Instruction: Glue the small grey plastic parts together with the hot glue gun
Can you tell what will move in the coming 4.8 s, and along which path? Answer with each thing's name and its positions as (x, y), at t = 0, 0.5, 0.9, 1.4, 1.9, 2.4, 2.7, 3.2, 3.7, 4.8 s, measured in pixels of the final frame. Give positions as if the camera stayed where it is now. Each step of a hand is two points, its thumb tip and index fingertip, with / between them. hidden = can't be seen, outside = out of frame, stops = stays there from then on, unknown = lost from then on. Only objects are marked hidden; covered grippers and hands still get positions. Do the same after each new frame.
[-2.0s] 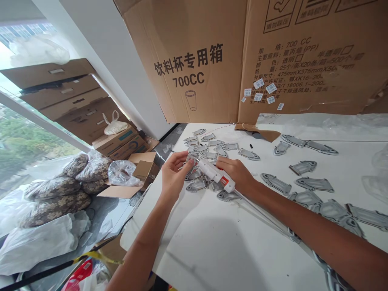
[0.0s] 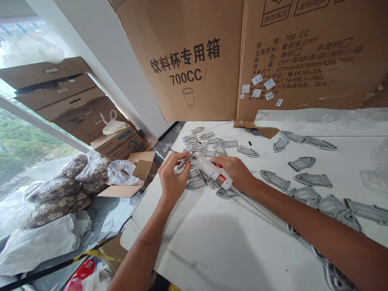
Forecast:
white hot glue gun: (213, 172) (213, 172) (221, 163) (221, 163) (218, 166) (225, 156) (225, 153) (249, 126) (248, 123) (213, 167)
grey pointed plastic part: (184, 162) (186, 157) (188, 155) (190, 160) (198, 169) (218, 207) (224, 208) hidden hidden (223, 208)
grey pointed plastic part: hidden hidden hidden hidden hidden hidden hidden hidden (262, 181) (183, 155)
left hand: (191, 160)/(191, 153) (191, 157)/(185, 152) (191, 156)/(186, 151) (197, 159)/(192, 153) (210, 169)/(205, 159) (223, 218)/(232, 205) (235, 215)/(238, 206) (265, 196)/(264, 189) (262, 186)/(267, 182) (188, 156)/(186, 156)
right hand: (217, 174)/(209, 165) (217, 174)/(208, 164) (222, 166)/(216, 159) (222, 166)/(217, 161) (218, 167)/(218, 167) (224, 160)/(225, 158) (223, 156)/(226, 156) (233, 126)/(233, 139) (231, 125)/(227, 137) (213, 168)/(214, 170)

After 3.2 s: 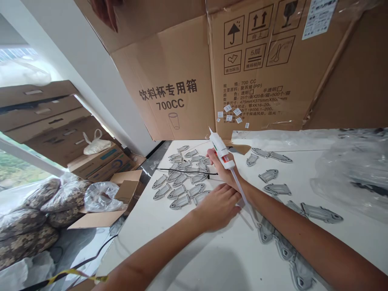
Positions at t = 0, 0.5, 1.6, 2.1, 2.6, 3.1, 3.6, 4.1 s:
white hot glue gun: (221, 150) (220, 148) (196, 186) stops
grey pointed plastic part: hidden (240, 196) (168, 176) stops
left hand: (241, 210)/(241, 203) (240, 200)/(244, 196) (172, 178)/(171, 177) (175, 179)/(173, 179) stops
right hand: (208, 150)/(211, 160) (206, 150)/(206, 158) (196, 187)/(197, 189) (196, 187)/(198, 189) (197, 190)/(201, 190) (196, 188)/(201, 190) (197, 189)/(203, 189) (199, 187)/(205, 190)

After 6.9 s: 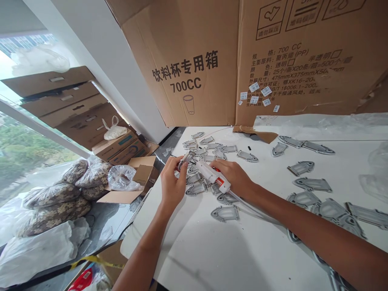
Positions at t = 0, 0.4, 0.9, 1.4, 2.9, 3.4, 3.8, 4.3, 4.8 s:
white hot glue gun: (212, 175) (213, 174) (217, 168) (217, 170) (212, 176) stops
left hand: (187, 163)/(188, 160) (188, 163)/(187, 159) (192, 164)/(190, 164) (191, 164)/(184, 161) (191, 165)/(183, 164) (191, 165)/(183, 164) (191, 165)/(182, 165) (190, 165)/(181, 165) (190, 164)/(184, 168)
right hand: (216, 178)/(211, 174) (215, 175)/(209, 170) (220, 170)/(214, 164) (219, 172)/(213, 166) (217, 178)/(218, 179) (217, 178)/(221, 181) (217, 178)/(220, 181) (217, 178)/(218, 180) (215, 178)/(215, 177)

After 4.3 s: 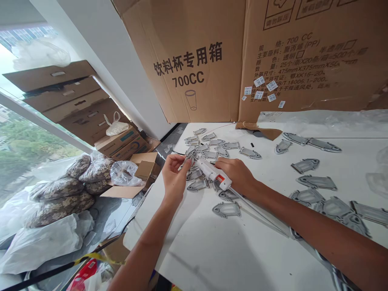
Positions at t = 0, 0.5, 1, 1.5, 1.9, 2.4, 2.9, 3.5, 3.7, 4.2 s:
white hot glue gun: (213, 173) (214, 173) (213, 174) (213, 175) (219, 167) (222, 162) (223, 160) (222, 161) (222, 161) (237, 136)
grey pointed plastic part: (189, 159) (188, 157) (189, 156) (190, 156) (186, 156) (196, 163) (209, 191) (208, 197) stops
left hand: (192, 160)/(183, 160) (191, 160)/(185, 164) (192, 160)/(185, 167) (192, 161)/(186, 168) (189, 159)/(180, 160) (200, 165)/(195, 160) (215, 201)/(218, 191) (207, 184)/(210, 185) (208, 183)/(211, 186) (237, 196)/(240, 199)
right hand: (219, 174)/(220, 176) (217, 174)/(216, 173) (218, 177)/(215, 172) (219, 177)/(216, 172) (220, 167)/(215, 163) (223, 162)/(219, 160) (223, 163)/(220, 159) (222, 162)/(220, 159) (224, 162)/(221, 159) (227, 137)/(237, 145)

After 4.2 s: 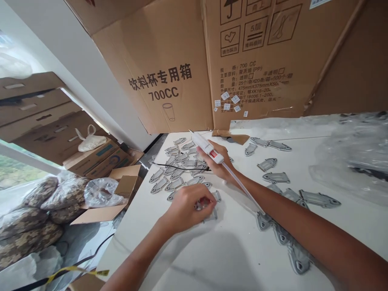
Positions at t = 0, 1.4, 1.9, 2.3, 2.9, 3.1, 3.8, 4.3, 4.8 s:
white hot glue gun: (207, 148) (202, 159) (198, 168) (197, 170) stops
grey pointed plastic part: hidden (161, 163) (171, 161) (169, 161) (172, 162) stops
left hand: (211, 203)/(214, 206) (170, 159)/(165, 159) (175, 162)/(171, 158) stops
right hand: (199, 150)/(208, 156) (191, 163)/(200, 167) (193, 172)/(201, 174) (196, 176)/(199, 178) (197, 177)/(198, 179) (200, 178)/(202, 179) stops

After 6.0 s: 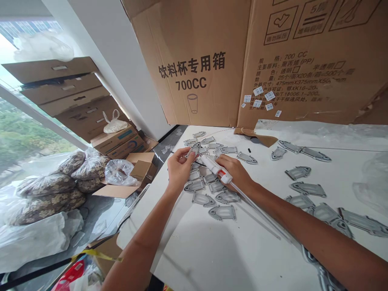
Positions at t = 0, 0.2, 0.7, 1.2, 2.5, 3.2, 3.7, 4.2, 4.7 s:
grey pointed plastic part: (193, 151) (192, 150) (189, 150) (185, 153) (188, 156) stops
right hand: (217, 172)/(216, 171) (218, 172)/(216, 171) (221, 169)/(220, 168) (218, 170)/(217, 169) (220, 174)/(220, 174) (219, 174)/(223, 175) stops

